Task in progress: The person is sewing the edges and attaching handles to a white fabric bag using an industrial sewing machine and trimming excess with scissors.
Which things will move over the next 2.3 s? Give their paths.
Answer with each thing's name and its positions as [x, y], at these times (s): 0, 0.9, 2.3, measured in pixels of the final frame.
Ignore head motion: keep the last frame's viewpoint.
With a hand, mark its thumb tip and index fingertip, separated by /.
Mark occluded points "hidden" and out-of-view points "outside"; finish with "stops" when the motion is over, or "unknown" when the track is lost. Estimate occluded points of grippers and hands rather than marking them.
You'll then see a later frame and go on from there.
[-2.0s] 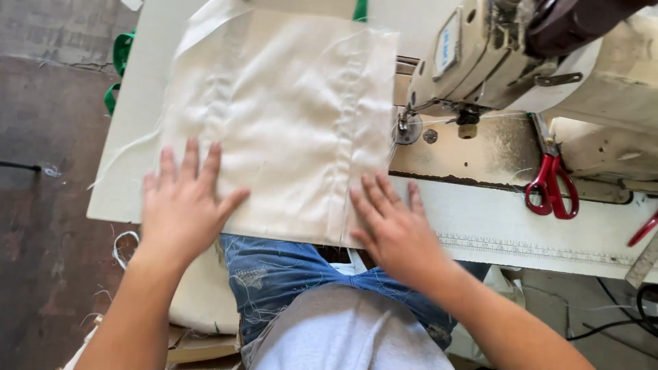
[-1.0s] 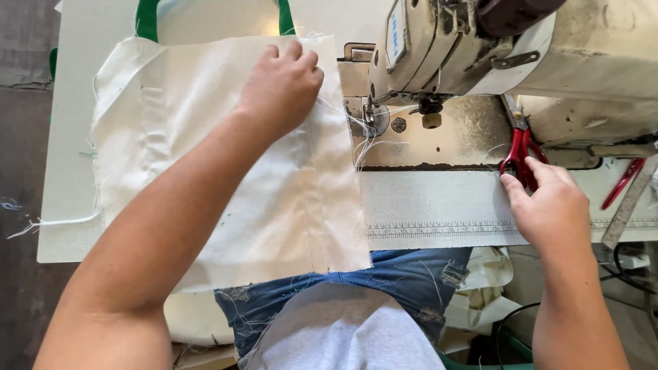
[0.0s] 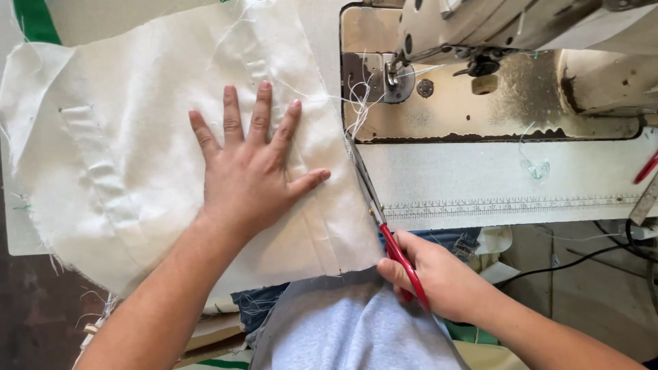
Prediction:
white bag panel with green handles: [190, 149] [156, 101] [245, 128]
red-handled scissors: [386, 231] [562, 142] [570, 140]
left hand: [330, 173]/[297, 97] [315, 132]/[305, 62] outside
right hand: [376, 263]/[395, 272] [551, 179]/[572, 158] [562, 184]/[577, 169]

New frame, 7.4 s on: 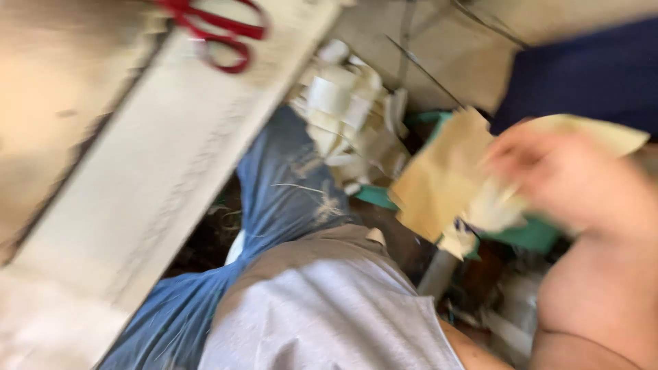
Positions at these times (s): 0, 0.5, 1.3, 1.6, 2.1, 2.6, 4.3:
pale yellow fabric sheet: [581, 134] [213, 260] outside outside outside outside outside
left hand: [337, 308]/[341, 214] outside outside outside outside outside outside

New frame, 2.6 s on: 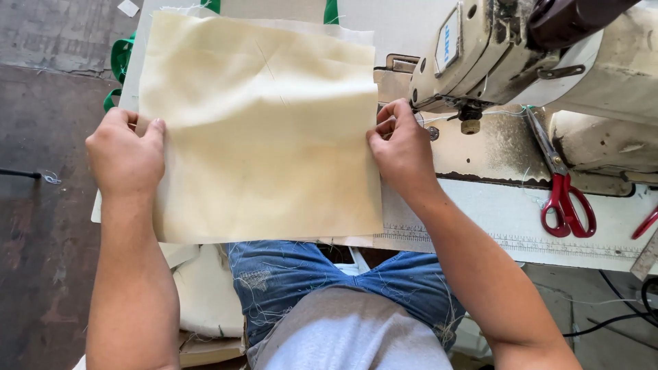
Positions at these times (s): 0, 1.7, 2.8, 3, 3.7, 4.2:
pale yellow fabric sheet: [262, 128] [268, 134] [304, 111] [285, 128] [305, 119] [305, 119]
left hand: [157, 122]/[142, 130] [362, 88]/[356, 53] unknown
right hand: [373, 133]/[380, 124] [381, 231]/[367, 228] [411, 210]/[399, 208] [413, 213]/[395, 212] [425, 208]/[408, 202] [414, 205]/[413, 187]

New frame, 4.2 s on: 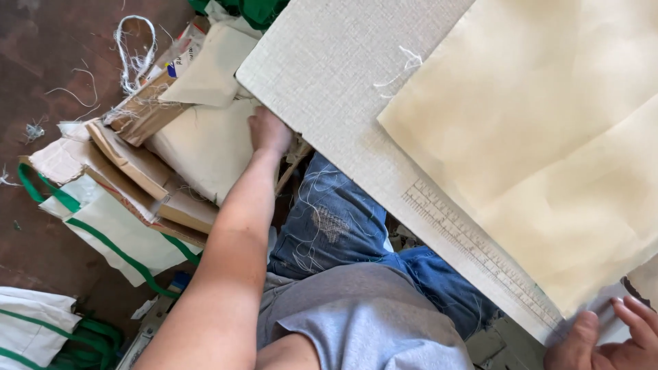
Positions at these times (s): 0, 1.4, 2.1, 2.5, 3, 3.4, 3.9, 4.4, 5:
pale yellow fabric sheet: [550, 134] [550, 134] [550, 134] [550, 134] [550, 134] [550, 134] [550, 134] [550, 134] [619, 84]
white hemmed fabric strip: hidden [254, 336] outside outside [617, 337] [635, 242] [590, 201] [573, 199] [572, 200]
left hand: [281, 125]/[279, 128] [167, 346]/[43, 340] outside outside [645, 206]/[625, 173] outside outside/[656, 204] [644, 218]/[639, 197] [641, 219]/[644, 204]
right hand: [592, 318]/[620, 309] [303, 301]/[327, 299] outside outside outside outside [617, 329]/[615, 329] [617, 337]/[597, 325] [594, 319]/[598, 309]

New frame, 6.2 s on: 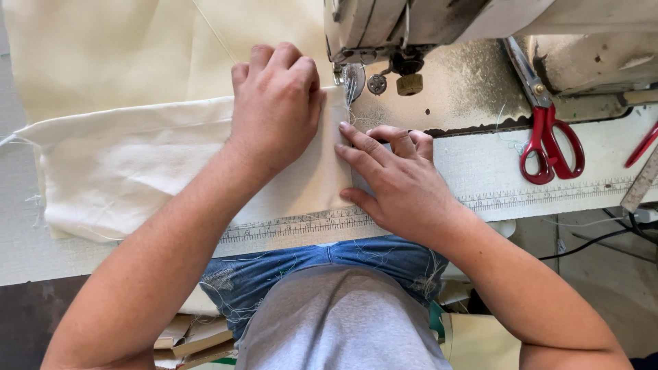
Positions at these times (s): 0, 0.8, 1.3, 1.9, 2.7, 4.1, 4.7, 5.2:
red-handled scissors: [543, 113] [543, 113] [543, 113] [543, 113] [543, 113] [543, 113] [542, 115] [406, 262]
pale yellow fabric sheet: [175, 62] [171, 47] [175, 50] [173, 77] outside outside outside outside
white hemmed fabric strip: [195, 164] [188, 163] [190, 158] [190, 158] [181, 94] [164, 25] [146, 233] [211, 215]
left hand: [319, 91]/[307, 87] [330, 113]/[326, 87] [346, 144]/[327, 78] [345, 145]/[327, 79] [329, 79]/[327, 51] [329, 10]/outside [201, 110]/[142, 63] [220, 175]/[136, 135]
right hand: [342, 193]/[340, 147] [341, 194]/[340, 126] [341, 177]/[339, 107] [375, 204]/[350, 197] [368, 151]/[342, 142] unknown

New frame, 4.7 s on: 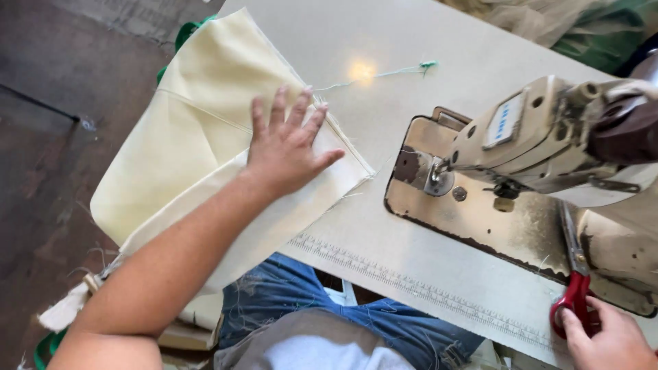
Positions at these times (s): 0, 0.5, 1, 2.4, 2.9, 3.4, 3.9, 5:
red-handled scissors: [578, 277] [443, 325] [338, 205] [639, 286] stops
pale yellow fabric sheet: [206, 123] [200, 154] [179, 147] [271, 233] [287, 222] [296, 224] [308, 228] [305, 226]
white hemmed fabric strip: [252, 211] [304, 222] [289, 232] [358, 210] [368, 207] [369, 212] stops
left hand: [345, 153]/[320, 108] [329, 199]/[290, 146] [310, 223]/[284, 183] [333, 130]/[325, 87] [385, 291]/[392, 288] [411, 283]/[436, 257] [424, 320]/[428, 310] [435, 293]/[449, 283]
right hand: [563, 314]/[581, 304] [475, 346]/outside [379, 250]/[391, 264] [481, 263]/[483, 253] [382, 321]/[375, 308] [388, 317]/[386, 299] [391, 317]/[389, 302] [391, 316]/[389, 315]

